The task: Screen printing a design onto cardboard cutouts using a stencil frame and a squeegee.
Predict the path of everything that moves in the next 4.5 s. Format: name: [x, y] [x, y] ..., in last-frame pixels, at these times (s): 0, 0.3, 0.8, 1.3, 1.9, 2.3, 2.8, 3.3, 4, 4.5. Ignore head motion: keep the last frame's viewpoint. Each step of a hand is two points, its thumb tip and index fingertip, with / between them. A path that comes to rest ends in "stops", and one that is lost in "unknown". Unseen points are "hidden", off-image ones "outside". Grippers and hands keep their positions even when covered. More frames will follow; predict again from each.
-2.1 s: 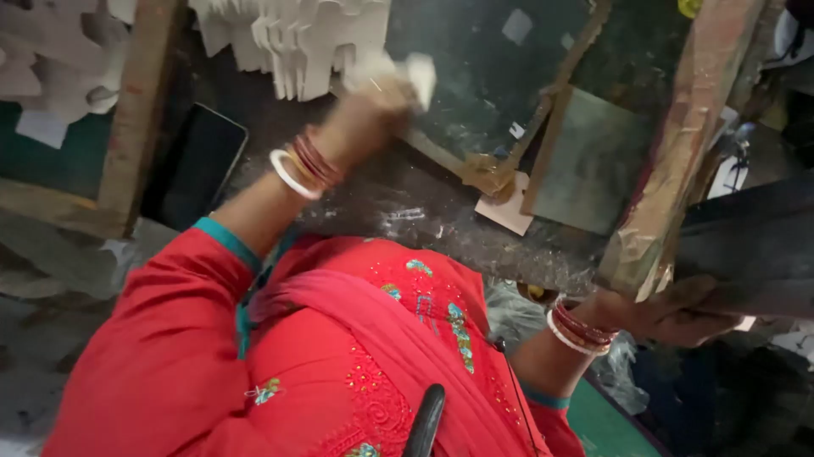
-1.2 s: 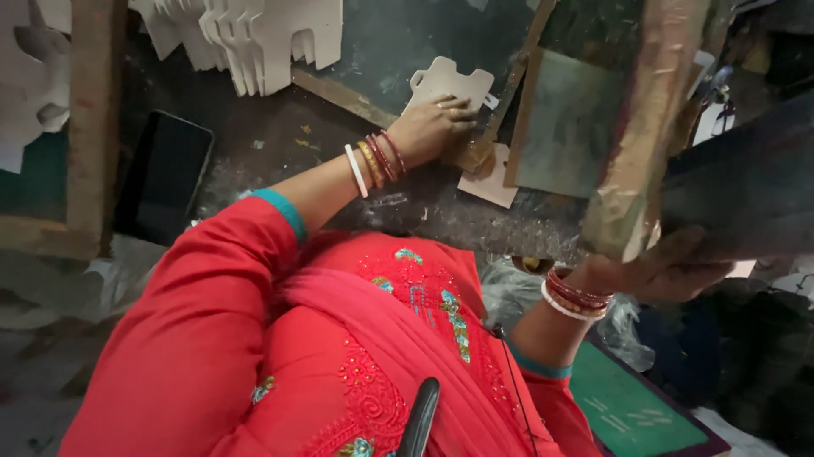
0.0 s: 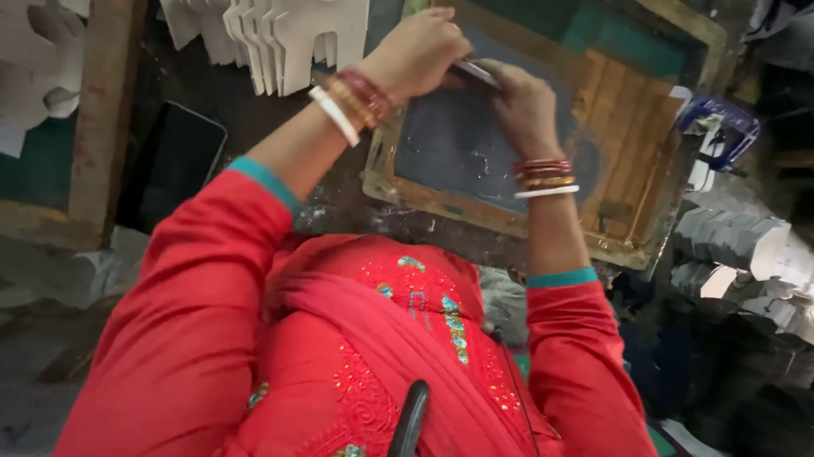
wooden screen printing frame: [547, 121] [547, 121] [543, 150] [629, 125] [688, 152] [714, 156] [685, 160] [688, 177] [685, 190] [601, 153]
flat squeegee: [476, 72] [472, 124] [477, 183] [694, 212] [743, 273] [756, 288] [745, 272] [746, 270] [764, 265] [626, 208]
white cardboard cutout: hidden hidden hidden [453, 136] [453, 136] [423, 40] hidden hidden hidden hidden
white cardboard cutout: hidden hidden hidden [303, 51] [303, 51] [303, 51] [303, 58] [404, 117] [470, 106] [469, 125]
left hand: [464, 66]/[472, 34] [441, 127]/[444, 125] [386, 187]/[362, 142] [447, 107]/[441, 73] [418, 53]/[401, 48] [420, 14]/outside [359, 105]/[356, 96] [417, 161]/[426, 146] [470, 152]/[486, 150] [456, 202]/[469, 193]
right hand: [485, 84]/[486, 60] [489, 150]/[473, 126] [498, 222]/[496, 202] [656, 259]/[655, 252] [698, 312]/[720, 306] [717, 314]/[746, 309] [703, 309]/[727, 306] [710, 311]/[728, 303] [711, 310]/[736, 305] [648, 267]/[646, 244]

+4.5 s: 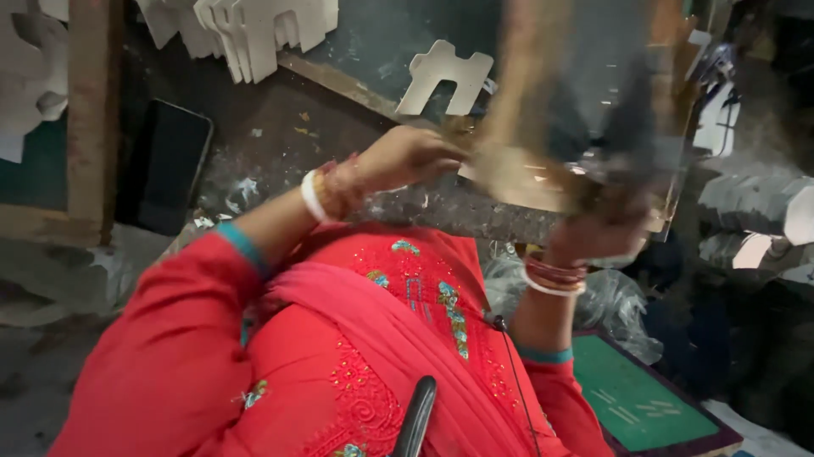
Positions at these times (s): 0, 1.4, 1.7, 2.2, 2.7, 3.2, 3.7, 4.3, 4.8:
wooden screen printing frame: [585, 95] [535, 84] [531, 90] [600, 79] [674, 69] [658, 67] [650, 89] [671, 94] [543, 77]
flat squeegee: [617, 146] [444, 118] [464, 139] [675, 145] [750, 196] [730, 189] [741, 169] [762, 170] [503, 138]
white cardboard cutout: hidden hidden hidden hidden hidden [276, 27] [414, 74] [448, 75] hidden
left hand: [444, 163]/[457, 153] [420, 128]/[420, 127] [389, 157]/[371, 113] [425, 62]/[429, 56] unknown
right hand: [648, 203]/[643, 180] [462, 148]/[449, 123] [482, 179]/[479, 157] [642, 199]/[646, 198] [708, 230]/[752, 237] [702, 225]/[745, 228] [707, 214]/[748, 217] [707, 208]/[749, 208] [530, 165]/[533, 149]

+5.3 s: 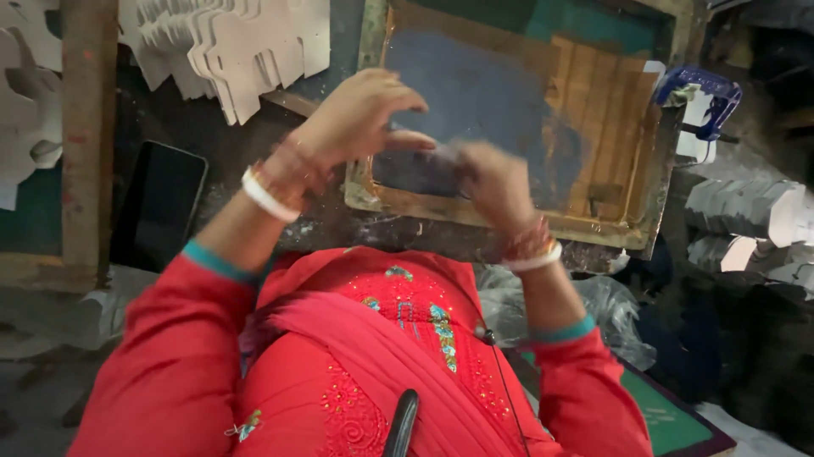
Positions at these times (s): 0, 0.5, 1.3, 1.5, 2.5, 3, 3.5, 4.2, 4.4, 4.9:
wooden screen printing frame: [521, 108] [521, 108] [570, 91] [612, 80] [696, 74] [687, 68] outside [646, 130] [641, 82] [641, 77]
flat squeegee: [443, 155] [433, 146] [483, 193] [600, 234] [681, 200] [724, 182] [705, 179] [684, 176] [681, 189] [671, 191]
left hand: [425, 144]/[411, 109] [406, 157]/[415, 146] [376, 144]/[377, 113] [417, 106]/[415, 86] outside outside [694, 259]/[760, 210] outside [432, 41]/outside [294, 31]/[289, 9]
right hand: [462, 171]/[454, 151] [454, 176]/[436, 152] [497, 221]/[497, 208] [580, 231]/[592, 225] [655, 275]/[679, 286] [622, 226]/[646, 235] [549, 147]/[569, 152] [548, 178]/[567, 180] [553, 178]/[573, 179] [574, 182]/[596, 180]

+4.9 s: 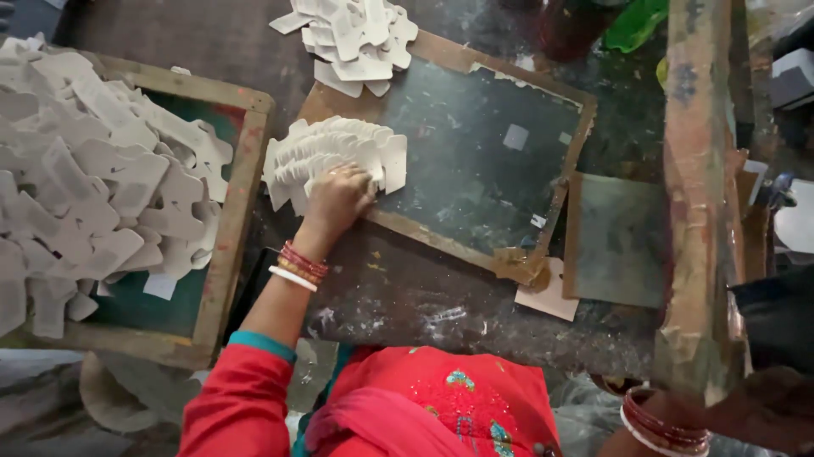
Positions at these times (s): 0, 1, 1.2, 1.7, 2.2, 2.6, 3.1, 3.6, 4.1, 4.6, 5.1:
wooden screen printing frame: [706, 197] [747, 263] [709, 240] [591, 210] [583, 202] [583, 202] [572, 204] [653, 186] [678, 180] [688, 186] [691, 195]
flat squeegee: [776, 317] outside outside [568, 270] [504, 217] [497, 252] [523, 276] [743, 292] [789, 321] [788, 325] outside
white cardboard cutout: [350, 165] [523, 217] [515, 230] hidden hidden hidden hidden [493, 217] hidden hidden hidden
white cardboard cutout: hidden hidden hidden [338, 184] [338, 184] [338, 184] [338, 184] [338, 184] [336, 184] [334, 172] [484, 199]
left hand: [373, 190]/[370, 174] [522, 251]/[546, 241] [513, 267]/[538, 261] [437, 324]/[406, 299] [484, 225]/[481, 215] [468, 259]/[475, 249] [423, 268]/[411, 245] [465, 192]/[458, 183] [393, 187]/[379, 165] [365, 200]/[365, 184] [491, 234]/[512, 219]
right hand: [650, 303]/[677, 300] [779, 379]/outside [788, 387]/outside [590, 301]/[591, 282] [533, 235]/[518, 215] [528, 276]/[504, 257] [539, 304]/[540, 290] [707, 343]/[743, 332] [773, 375]/outside [787, 373]/outside [776, 367]/[806, 374]

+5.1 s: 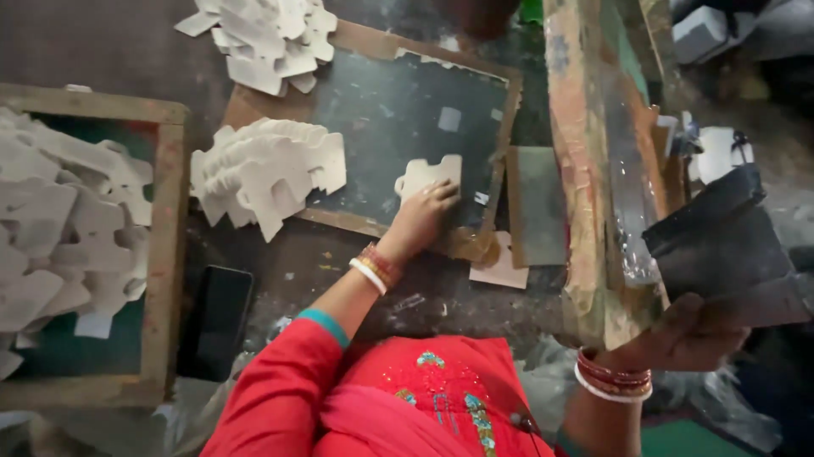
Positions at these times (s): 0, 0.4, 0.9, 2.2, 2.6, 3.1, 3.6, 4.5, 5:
wooden screen printing frame: [610, 159] [641, 188] [613, 164] [512, 170] [520, 176] [583, 155] [587, 133] [646, 164] [659, 242]
flat squeegee: [725, 248] [760, 278] [704, 259] [434, 275] [486, 259] [684, 253] [680, 252] [738, 275] [670, 324]
white cardboard cutout: [430, 180] [462, 196] [454, 208] hidden hidden [443, 203] hidden hidden hidden
white cardboard cutout: [276, 180] [276, 180] [276, 180] [276, 180] [276, 180] [276, 180] [278, 177] [472, 198] [658, 372]
left hand: [441, 214]/[459, 197] [466, 232]/[485, 221] [463, 249]/[478, 247] [408, 291]/[418, 270] [376, 246]/[366, 231] [432, 183]/[420, 176] [341, 192]/[332, 167] [483, 234]/[491, 221] [649, 410]/[667, 410]
right hand: [690, 300]/[714, 303] [720, 323]/[746, 328] [675, 299]/[687, 305] [465, 296]/[443, 278] [503, 288]/[502, 272] [646, 301]/[694, 288] [678, 308]/[710, 298] [717, 313]/[749, 313] unknown

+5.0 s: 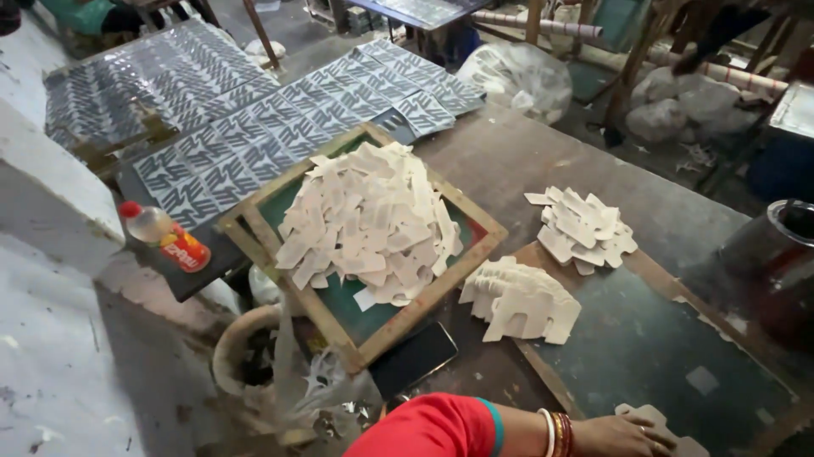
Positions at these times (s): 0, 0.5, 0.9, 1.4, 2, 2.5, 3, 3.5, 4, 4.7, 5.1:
wooden screen printing frame: [703, 304] [698, 398] [551, 209] [565, 223] [565, 223] [572, 238] [642, 216] [666, 211] [664, 218] [662, 236] [674, 263]
flat squeegee: [702, 394] [624, 424] [537, 226] [476, 244] [471, 309] [528, 313] [735, 333] [765, 353] [761, 345] [763, 361] [780, 367]
white cardboard cutout: [661, 429] hidden hidden hidden hidden hidden [488, 235] hidden hidden hidden hidden
white cardboard cutout: hidden hidden [316, 184] [316, 184] [316, 184] [316, 184] [316, 184] [320, 168] [316, 181] [393, 226] [499, 219]
left hand: outside [534, 407]/[518, 391] [412, 322]/[378, 297] [470, 245]/[453, 217] [444, 309]/[451, 298] [406, 286]/[393, 247] [474, 210]/[464, 197] [364, 208]/[353, 171] [342, 200]/[342, 188] [401, 255]/[409, 242] [504, 262]/[520, 248]

